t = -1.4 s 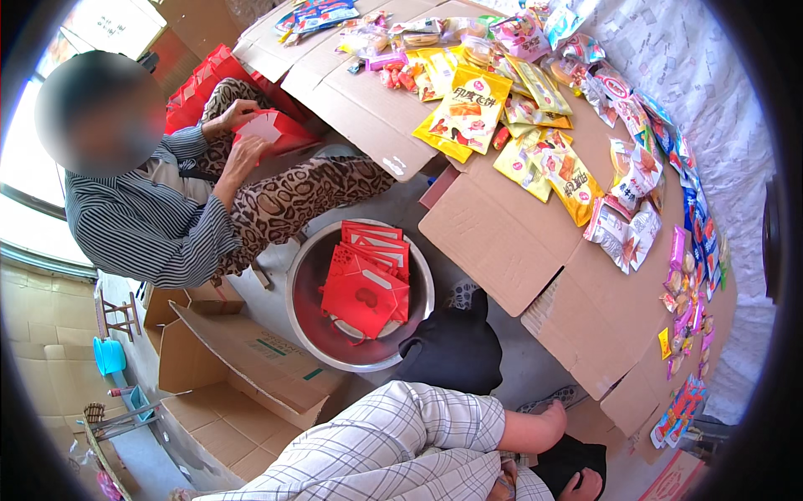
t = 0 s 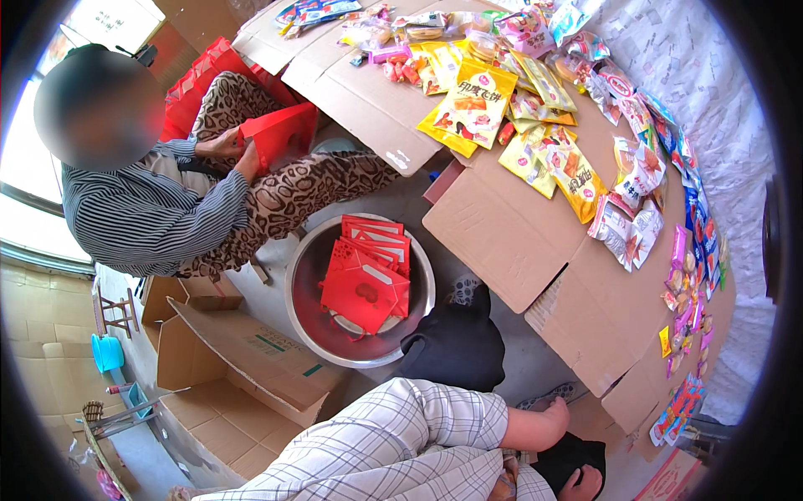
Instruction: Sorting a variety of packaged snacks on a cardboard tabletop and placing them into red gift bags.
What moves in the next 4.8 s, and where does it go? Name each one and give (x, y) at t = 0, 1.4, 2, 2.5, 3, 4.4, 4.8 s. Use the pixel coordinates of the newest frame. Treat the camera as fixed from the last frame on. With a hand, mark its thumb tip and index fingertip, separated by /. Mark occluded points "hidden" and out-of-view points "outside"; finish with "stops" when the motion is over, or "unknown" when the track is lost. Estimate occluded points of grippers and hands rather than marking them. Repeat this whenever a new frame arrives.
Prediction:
left hand: (534, 436)/(548, 417) (536, 434)/(549, 418) (536, 435)/(549, 420) (538, 432)/(547, 417) (536, 433)/(545, 419) (530, 438)/(530, 432) (532, 438)/(528, 434)
right hand: (580, 467)/(587, 464) (580, 467)/(586, 464) (581, 468)/(587, 466) (580, 467)/(587, 464) (580, 469)/(587, 466) (609, 339)/(620, 319) (600, 312)/(606, 291)

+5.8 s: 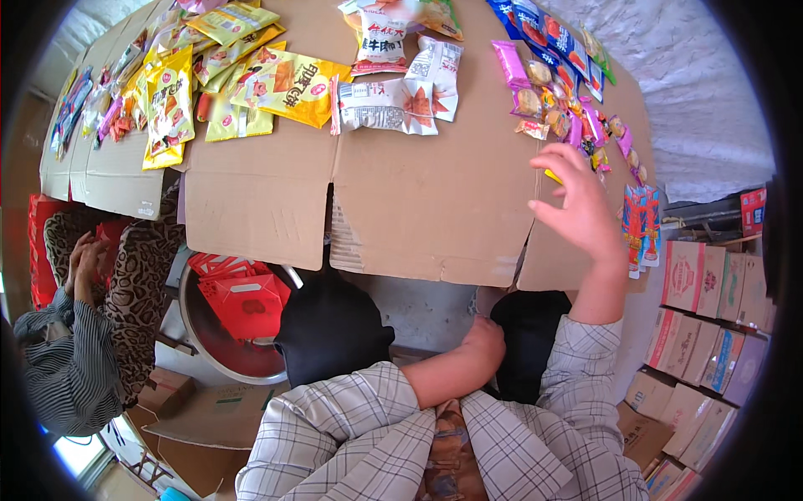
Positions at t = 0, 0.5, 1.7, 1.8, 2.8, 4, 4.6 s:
left hand: (489, 349)/(485, 344) (482, 351)/(481, 343) (470, 353)/(464, 347) (463, 351)/(459, 346) (455, 343)/(465, 330) (335, 348)/(319, 330) (285, 303)/(270, 276)
right hand: (535, 202)/(535, 166) (502, 216)/(492, 189) (522, 442)/(412, 480) (614, 426)/outside unknown

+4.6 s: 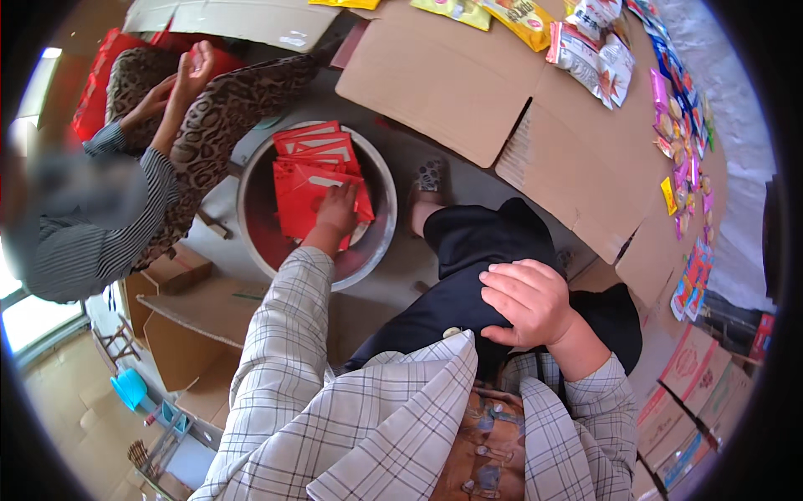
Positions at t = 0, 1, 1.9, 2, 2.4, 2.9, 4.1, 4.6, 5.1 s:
red gift bag: (314, 200) (318, 243) (503, 350) (512, 355) (515, 374) (590, 425) (599, 396) (592, 393) (579, 379)
left hand: (357, 214)/(353, 181) (283, 201)/(244, 184) (333, 253)/(246, 167) (349, 259)/(261, 165) (390, 297)/(284, 188) (589, 436)/(685, 381) (564, 334)/(576, 280) (533, 309)/(545, 274) (486, 272)/(498, 251)
right hand: (478, 330)/(491, 293) (500, 312)/(507, 290) (620, 420)/(631, 413) (614, 430)/(624, 423) (604, 432)/(604, 414) (589, 382)/(558, 369) (584, 334)/(556, 317) (585, 326)/(559, 306) (585, 342)/(564, 320)

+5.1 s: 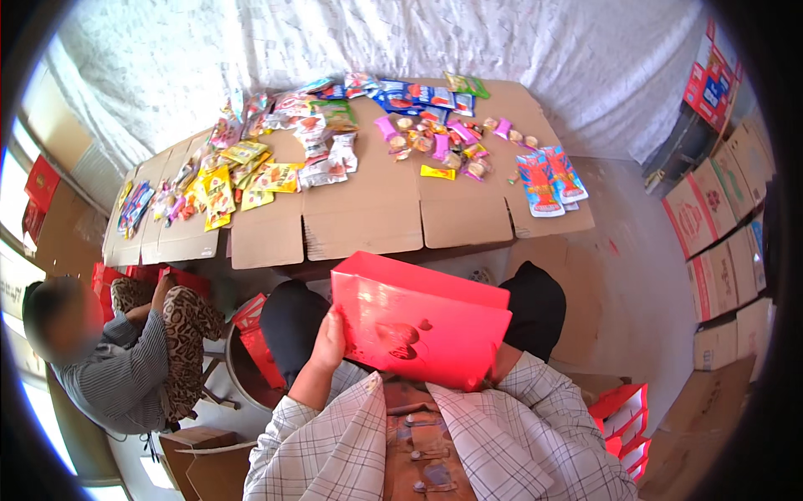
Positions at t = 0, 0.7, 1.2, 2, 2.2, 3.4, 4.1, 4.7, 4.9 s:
red gift bag: (420, 321) (421, 313) (414, 321) (421, 294) (422, 297) (416, 304) (423, 306) stops
pink wrapped snack bar: (440, 147) (440, 147) (440, 147) (440, 147) (440, 147) (417, 148) stops
handful of small orange and dark candies: hidden (439, 131) (439, 131) (439, 131) (439, 131) (435, 131) (449, 164) (437, 176) (451, 160)
left hand: (331, 309)/(350, 299) (376, 338)/(382, 309) (375, 336)/(375, 330) (393, 314)/(397, 311) (394, 316)/(396, 314) (392, 323)/(392, 322) (397, 324)/(399, 323) stops
right hand: (436, 302)/(422, 305) (440, 337)/(436, 339) (437, 334)/(434, 337) (413, 185)/(410, 154) (455, 176)/(447, 149) (430, 148)/(427, 132) (450, 145)/(443, 142) (433, 180)/(440, 169) (441, 161)/(450, 155)

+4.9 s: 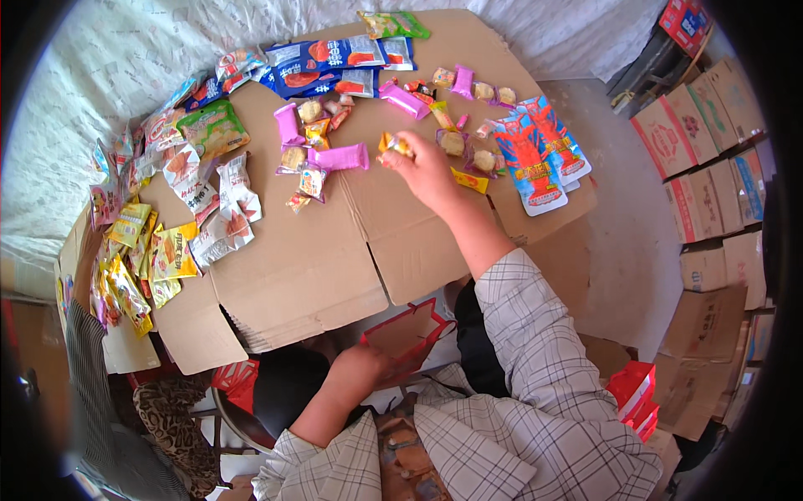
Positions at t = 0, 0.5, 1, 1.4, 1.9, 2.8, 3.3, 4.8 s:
handful of small orange and dark candies: (395, 145) (406, 150) (398, 175) (361, 293) (384, 331) (410, 329) stops
yellow wrapped snack bar: (469, 180) (469, 180) (469, 180) (469, 180) (469, 180) (469, 180) (469, 180) (445, 140)
round biscuit in clear purple wrapper: (452, 143) (452, 143) (452, 143) (452, 143) (452, 143) (452, 143) (435, 143) (418, 322)
right hand: (383, 157)/(394, 141) (395, 156)/(401, 140) (388, 187)/(393, 164) (351, 306)/(343, 294) (385, 348)/(375, 332) (471, 168)/(469, 154) (444, 163)/(429, 138) (433, 148)/(438, 120)

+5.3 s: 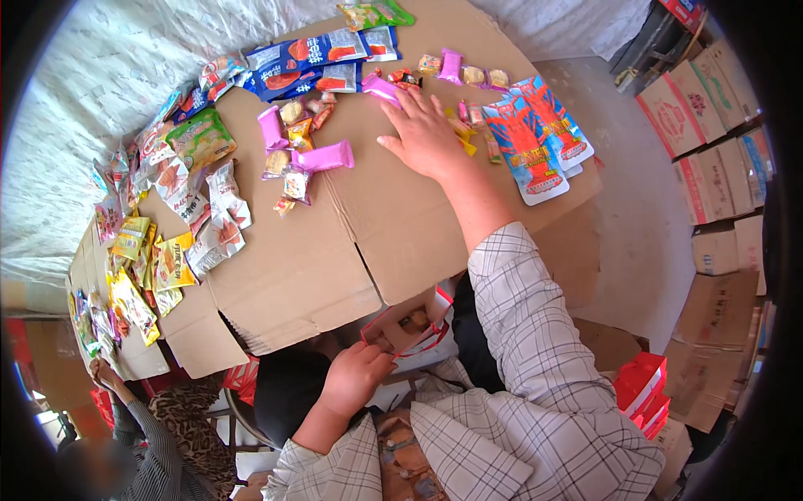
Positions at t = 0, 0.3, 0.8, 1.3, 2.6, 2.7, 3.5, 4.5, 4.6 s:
blue and red lobster snack packet: (524, 150) (524, 150) (524, 150) (524, 150) (526, 148) (528, 146) (518, 174) (464, 240) (428, 269)
pink wrapped snack bar: (325, 157) (320, 155) (365, 154) (389, 320) (401, 335) (401, 335) (401, 335) (401, 335) hidden
pink wrapped snack bar: (383, 90) (352, 106) (363, 129) (404, 313) (411, 331) (411, 331) (411, 331) (411, 331) hidden
right hand: (383, 132)/(389, 104) (326, 161)/(335, 134) (371, 166)/(371, 147) (418, 312)/(398, 300) (530, 149)/(538, 110) (531, 149)/(539, 110) (519, 152)/(525, 137) (476, 225)/(466, 216) (438, 256)/(430, 248)

